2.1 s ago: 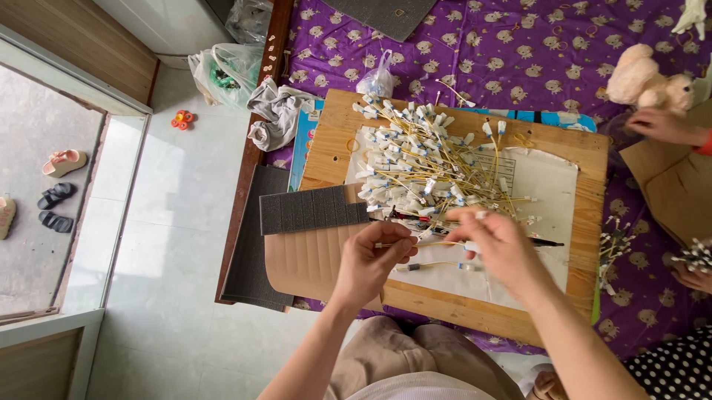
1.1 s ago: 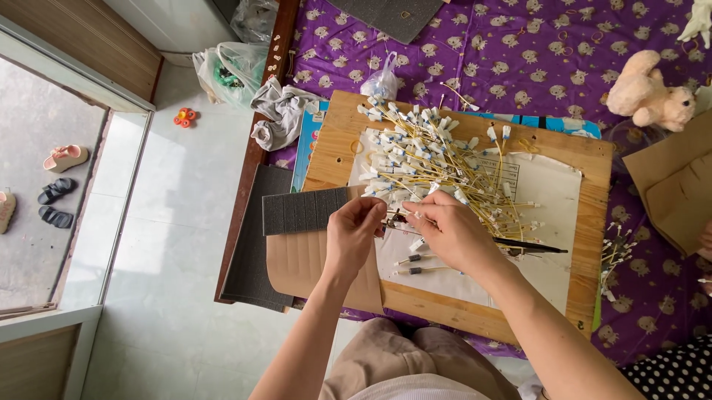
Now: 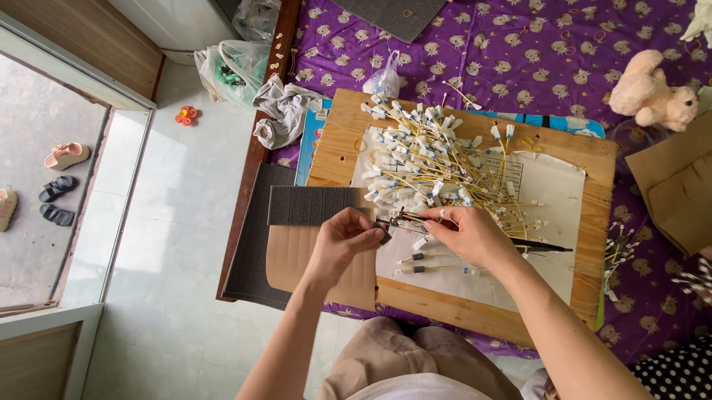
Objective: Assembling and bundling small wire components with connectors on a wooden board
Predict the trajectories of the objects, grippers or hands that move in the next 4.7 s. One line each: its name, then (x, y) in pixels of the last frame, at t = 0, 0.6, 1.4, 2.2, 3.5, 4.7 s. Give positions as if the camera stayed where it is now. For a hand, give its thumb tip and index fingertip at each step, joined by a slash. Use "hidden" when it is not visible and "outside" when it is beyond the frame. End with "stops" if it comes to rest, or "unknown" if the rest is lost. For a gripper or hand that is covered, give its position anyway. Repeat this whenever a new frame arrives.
yellow wire with white connectors: (421, 219) (423, 218) (424, 220) (430, 217) (432, 243) (429, 257)
small dark foam piece: (383, 236) (407, 226) (417, 225) (417, 223) (424, 243) (416, 257)
left hand: (383, 232)/(372, 229) (403, 232)/(397, 235) (413, 235)/(409, 236) (412, 230)/(429, 247) (418, 253)/(413, 205) (406, 219)/(406, 218)
right hand: (430, 226)/(424, 219) (426, 226)/(420, 219) (432, 229)/(421, 219) (429, 220)/(426, 226) (437, 241)/(439, 253) (427, 227)/(408, 197)

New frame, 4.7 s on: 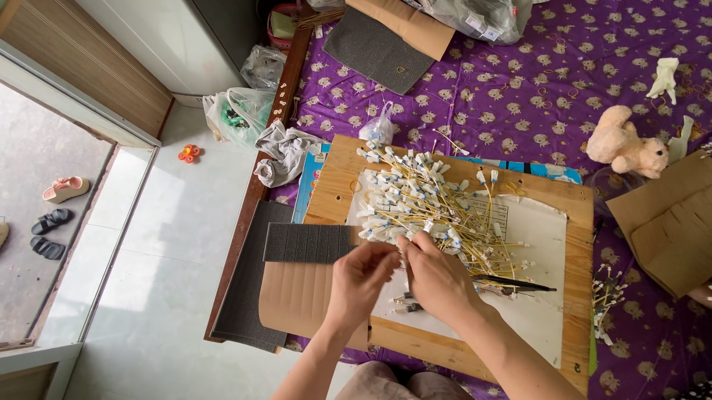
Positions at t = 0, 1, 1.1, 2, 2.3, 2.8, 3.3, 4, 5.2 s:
yellow wire with white connectors: (409, 258) (414, 257) (415, 256) (416, 260) (417, 265) (417, 255) (420, 268) (419, 292) (426, 294)
small dark foam piece: hidden hidden hidden (408, 267) (415, 271) (408, 263) (408, 271) (416, 293) (408, 294)
left hand: (399, 257)/(399, 256) (342, 243)/(338, 232) (342, 245)/(331, 232) (406, 273)/(400, 273) (413, 268)/(404, 278) (368, 243)/(403, 264) (405, 276)/(405, 252) (415, 293)/(419, 266) (361, 274)/(346, 265)
right hand: (419, 265)/(401, 236) (417, 260)/(414, 251) (418, 260)/(413, 249) (420, 268)/(412, 258) (425, 276)/(411, 262) (426, 280)/(425, 283) (427, 283)/(423, 285) (423, 293)/(416, 303) (516, 245)/(505, 239)

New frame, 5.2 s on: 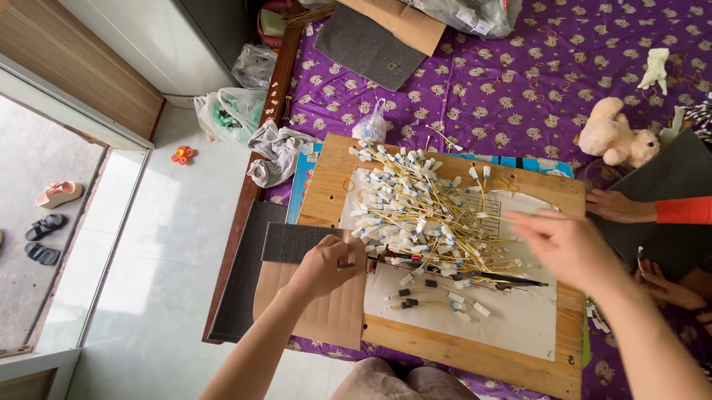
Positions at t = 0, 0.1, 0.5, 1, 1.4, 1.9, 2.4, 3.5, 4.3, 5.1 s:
yellow wire with white connectors: hidden hidden (409, 257) (412, 257) (414, 257) (411, 251) (410, 271) (444, 285) stops
small dark foam piece: (340, 260) (343, 259) (369, 271) (404, 264) (408, 263) (400, 257) (400, 269) (432, 281) stops
left hand: (357, 274)/(342, 265) (358, 278)/(336, 277) (365, 279)/(358, 270) (399, 274)/(395, 273) (404, 260)/(396, 264) (353, 237)/(403, 251) (389, 271)/(400, 253) (417, 297)/(417, 286) (450, 192)/(452, 183) (374, 166)/(393, 154)
right hand: (511, 242)/(499, 235) (465, 247)/(452, 235) (412, 267)/(402, 258) (417, 262)/(403, 241) (418, 267)/(413, 259) (414, 274)/(415, 277) (416, 274)/(410, 279) (467, 244)/(476, 247) (480, 257)/(479, 248) (476, 248)/(477, 229)

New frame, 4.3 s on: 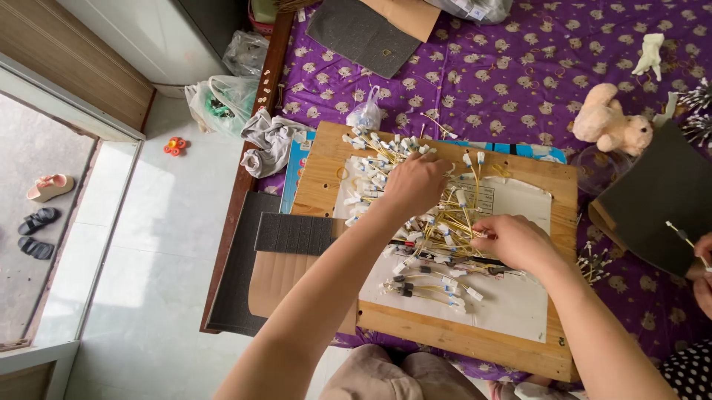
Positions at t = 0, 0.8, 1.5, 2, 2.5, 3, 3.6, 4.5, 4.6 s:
small bunch of yellow wires with white connectors: hidden hidden hidden (351, 185) (336, 184) (451, 204) (435, 239) (432, 259) (437, 256)
yellow wire with white connectors: hidden hidden hidden hidden hidden hidden (398, 221) (402, 241) (402, 240)
left hand: (445, 179)/(447, 170) (370, 154)/(388, 142) (374, 187)/(394, 174) (340, 191)/(349, 185) (341, 193)/(352, 191) (443, 228)/(443, 223) (368, 216)/(367, 221) (325, 238)/(327, 225) (326, 240)/(325, 227)
right hand: (475, 244)/(474, 235) (471, 235)/(472, 216) (475, 202)/(460, 175) (433, 201)/(417, 184) (432, 202)/(423, 189) (447, 173)/(413, 182) (397, 223)/(391, 233) (410, 247)/(407, 246) (409, 245)/(407, 244)

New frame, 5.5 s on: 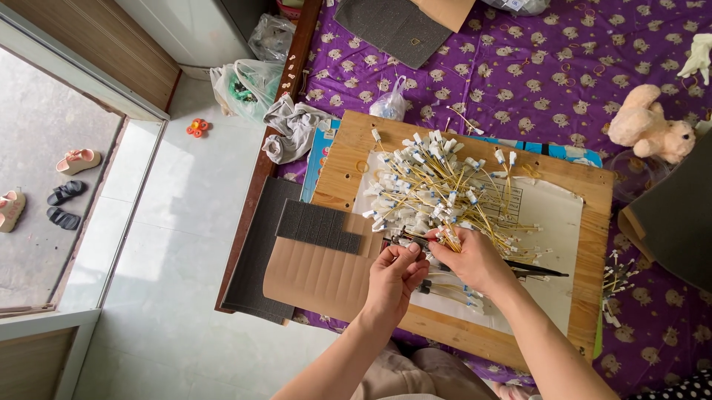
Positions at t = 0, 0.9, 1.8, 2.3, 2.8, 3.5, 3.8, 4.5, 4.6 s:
small bunch of yellow wires with white connectors: (457, 253) (474, 259) (471, 263) (514, 276) (461, 265) (458, 250) stops
yellow wire with white connectors: (424, 238) (436, 247) (430, 259) (439, 271) hidden hidden hidden hidden hidden
small dark foam piece: (418, 244) (426, 248) (421, 258) (417, 270) hidden hidden hidden hidden hidden
left hand: (415, 247)/(409, 255) (413, 233)/(436, 236) (428, 272)/(421, 217) (422, 266)/(417, 253) (428, 238)/(429, 243) (338, 227)/(349, 214) (337, 229)/(333, 216) (415, 244)/(408, 250) (413, 242)/(405, 250)
right hand: (429, 244)/(431, 243) (434, 251)/(437, 254) (431, 258)/(431, 262) (491, 244)/(473, 229) (425, 259)/(425, 276) (423, 248)/(426, 242) (424, 241)/(427, 240) stops

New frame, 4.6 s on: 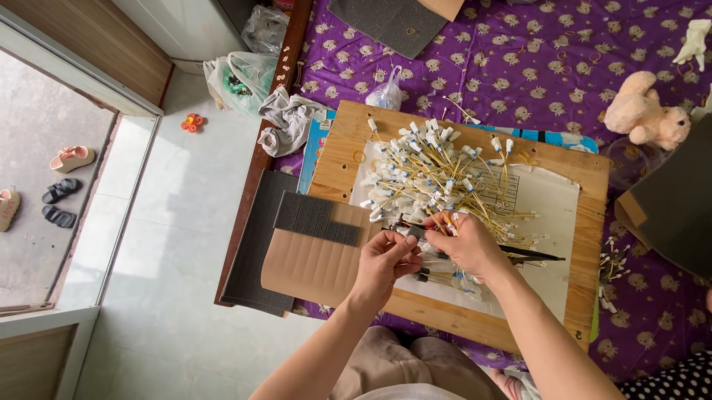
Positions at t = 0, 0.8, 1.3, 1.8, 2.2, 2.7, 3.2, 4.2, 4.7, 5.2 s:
small bunch of yellow wires with white connectors: (457, 241) (457, 240) (459, 236) (468, 245) (480, 251) (473, 254) (530, 255) (469, 261) (455, 237) (456, 243)
yellow wire with white connectors: (423, 226) (423, 226) (427, 223) (432, 237) (431, 234) (434, 240) (449, 260) (444, 286) stops
yellow wire with white connectors: hidden hidden hidden hidden hidden hidden hidden (442, 235) (419, 222) (422, 225)
small dark foam piece: (415, 233) (415, 230) (419, 225) (424, 240) (427, 235) (430, 240) (429, 256) (429, 271) stops
left hand: (414, 237)/(406, 245) (401, 213)/(431, 249) (390, 208)/(427, 235) (412, 223)/(428, 226) (410, 230)/(423, 221) (436, 260)/(432, 215) (443, 257)/(442, 250) (432, 230)/(431, 222) (394, 213)/(389, 227) (366, 253)/(357, 241)
right hand: (426, 236)/(424, 230) (424, 231)/(427, 239) (426, 224)/(430, 232) (430, 236)/(434, 234) (442, 243)/(441, 241) (440, 241)/(441, 245) (527, 212)/(509, 200) (429, 244)/(437, 266) (418, 225)/(420, 222) (426, 238)/(430, 232)

